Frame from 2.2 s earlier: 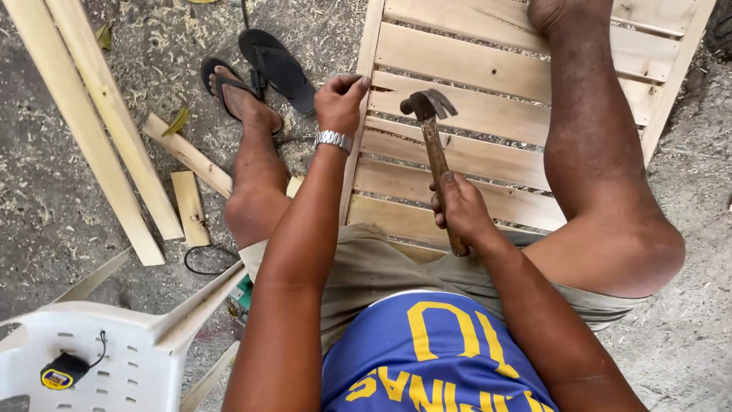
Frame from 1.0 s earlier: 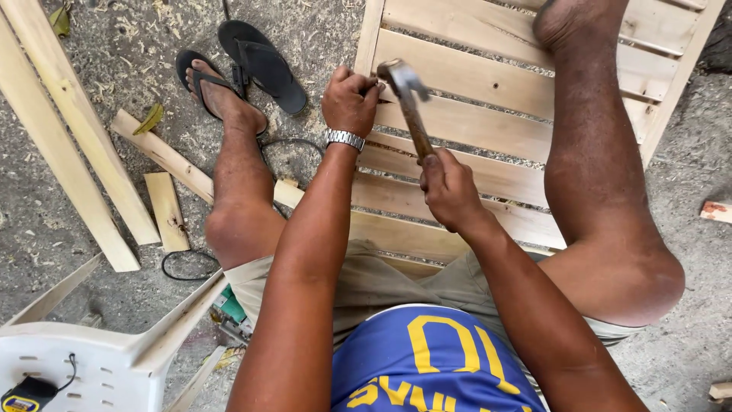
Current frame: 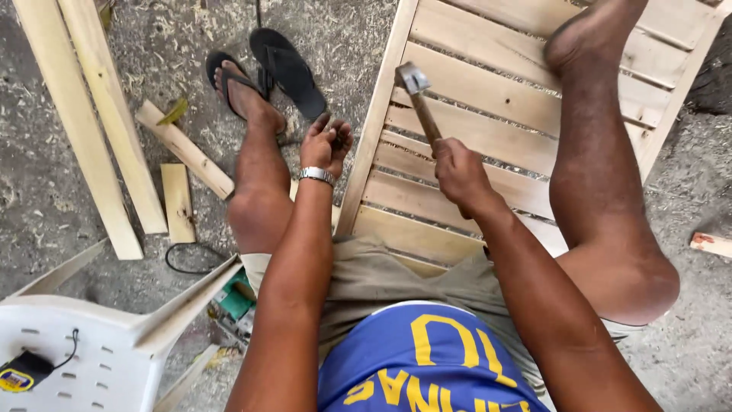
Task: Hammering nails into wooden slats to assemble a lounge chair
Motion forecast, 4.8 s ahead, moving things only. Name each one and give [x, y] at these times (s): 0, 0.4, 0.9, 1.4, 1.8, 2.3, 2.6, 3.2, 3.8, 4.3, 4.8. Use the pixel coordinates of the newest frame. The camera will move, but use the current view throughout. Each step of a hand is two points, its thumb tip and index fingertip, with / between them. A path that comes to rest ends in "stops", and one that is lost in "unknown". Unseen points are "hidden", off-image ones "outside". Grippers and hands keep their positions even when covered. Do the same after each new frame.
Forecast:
claw hammer with wooden handle: [431, 128] [449, 145] [448, 138] [444, 135] [459, 117] [468, 70] [476, 57] [441, 81] [456, 79] [456, 119] [456, 113]
bunch of small nails: [337, 136] [352, 117] [389, 19] [392, 26] [395, 32] [405, 34] [386, 48] [354, 72] [344, 116] [350, 94] [379, 87]
left hand: [330, 129]/[324, 112] [345, 98]/[343, 91] [414, 23]/[402, 13] [380, 45]/[374, 47] [403, 36]/[406, 31] [405, 35]/[410, 31] [402, 37]/[409, 33] [370, 72]/[361, 63] [335, 111]/[334, 96] [346, 86]/[347, 68] [377, 75]/[386, 54]
right hand: [440, 145]/[434, 161] [455, 150]/[443, 169] [458, 149]/[442, 165] [455, 145]/[437, 165] [464, 132]/[446, 144] [472, 94]/[454, 99] [476, 96]/[458, 98] [448, 104]/[442, 111] [457, 95]/[446, 114] [466, 129]/[448, 146] [467, 119]/[445, 141]

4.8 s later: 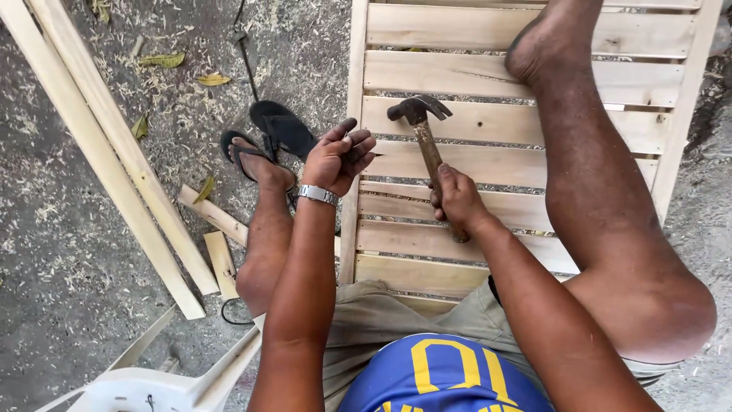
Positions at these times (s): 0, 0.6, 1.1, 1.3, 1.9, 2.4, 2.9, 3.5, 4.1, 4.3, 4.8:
claw hammer with wooden handle: [432, 159] [432, 158] [434, 164] [440, 152] [452, 120] [411, 70] [408, 95] [438, 61] [428, 81] [444, 119] [444, 116]
bunch of small nails: [352, 153] [348, 130] [352, 102] [353, 92] [357, 60] [365, 56] [368, 55] [355, 93] [344, 124] [333, 91] [355, 36]
left hand: [347, 144]/[351, 122] [346, 113]/[357, 98] [355, 82]/[351, 76] [344, 86]/[351, 88] [366, 55]/[367, 50] [370, 53]/[372, 48] [371, 51]/[374, 49] [327, 119]/[323, 110] [335, 114]/[330, 103] [324, 76]/[319, 74] [345, 37]/[353, 28]
right hand: [443, 163]/[430, 187] [443, 164]/[429, 188] [444, 170]/[434, 185] [451, 164]/[444, 174] [455, 137]/[443, 149] [420, 105]/[413, 104] [421, 116]/[414, 122] [434, 99]/[419, 110] [437, 96]/[428, 115] [452, 124]/[438, 140] [450, 125]/[434, 142]

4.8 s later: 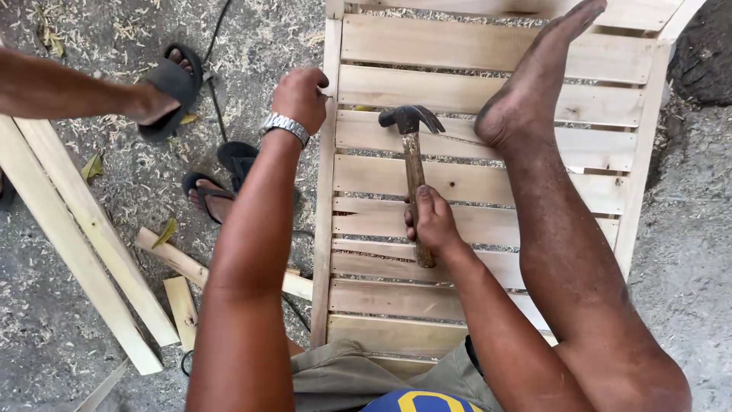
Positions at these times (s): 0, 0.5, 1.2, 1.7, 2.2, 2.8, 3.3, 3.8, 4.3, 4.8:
claw hammer with wooden handle: [415, 177] [413, 119] [397, 95] [400, 95] [382, 92] [366, 131] [376, 258] [369, 281] [366, 286] [598, 266]
bunch of small nails: [325, 95] [333, 62] [341, 69] [316, 94] hidden hidden hidden hidden hidden hidden
left hand: [314, 95]/[323, 88] [337, 67]/[340, 62] [343, 73]/[346, 68] [336, 94]/[320, 77] [345, 123]/[328, 110] [299, 214]/[302, 199] [259, 276]/[260, 256] [268, 289]/[277, 276] [313, 288]/[300, 280] [308, 291]/[296, 281]
right hand: [422, 187]/[406, 201] [419, 141]/[407, 154] [403, 121]/[397, 136] [405, 132]/[395, 135] [387, 110]/[385, 133] [472, 116]/[479, 95] [376, 289]/[390, 285] [374, 315]/[386, 306] [378, 314]/[389, 296] [576, 342]/[570, 301]

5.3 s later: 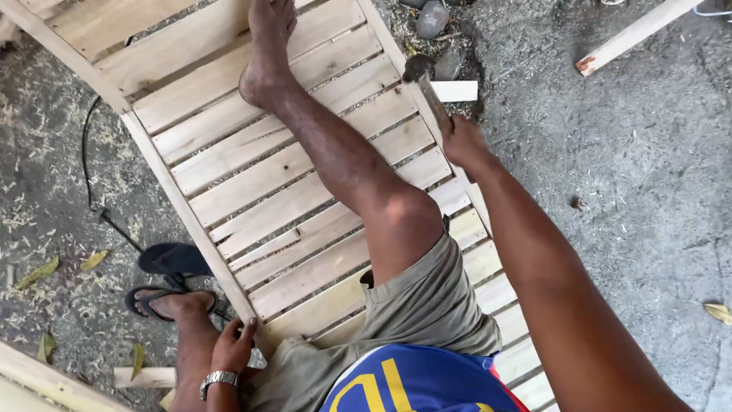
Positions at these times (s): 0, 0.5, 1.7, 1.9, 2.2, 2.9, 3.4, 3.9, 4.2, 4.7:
claw hammer with wooden handle: [439, 111] [424, 94] [445, 86] [472, 142] [490, 190] [478, 152] [483, 153] [478, 156] stops
left hand: [254, 319]/[247, 319] [252, 317]/[244, 321] [236, 319]/[236, 311] [228, 316]/[233, 310] [251, 308]/[244, 314] [261, 291]/[247, 293] [280, 337]/[257, 326] [259, 309]/[259, 326] stops
right hand: [444, 116]/[449, 130] [433, 114]/[443, 122] [447, 109]/[458, 122] [469, 164]/[486, 167] [487, 206]/[503, 207] [483, 216]/[498, 196] [483, 215]/[503, 197] [484, 214]/[497, 198] [480, 215]/[496, 196] [481, 219]/[494, 197]

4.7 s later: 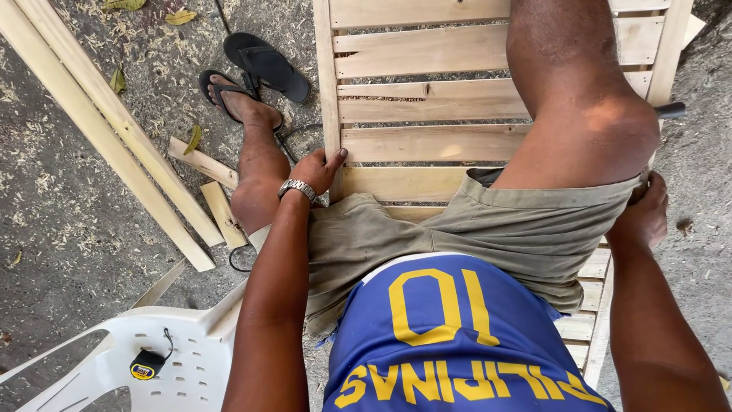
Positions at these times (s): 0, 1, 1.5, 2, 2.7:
claw hammer with wooden handle: [666, 119] [665, 232] hidden hidden [416, 69]
left hand: [342, 152]/[331, 166] [248, 285]/[253, 277] [353, 296]/[357, 290] [270, 302]/[269, 287] [300, 321]/[302, 305]
right hand: [614, 188]/[650, 173] [652, 186]/[672, 176] unknown

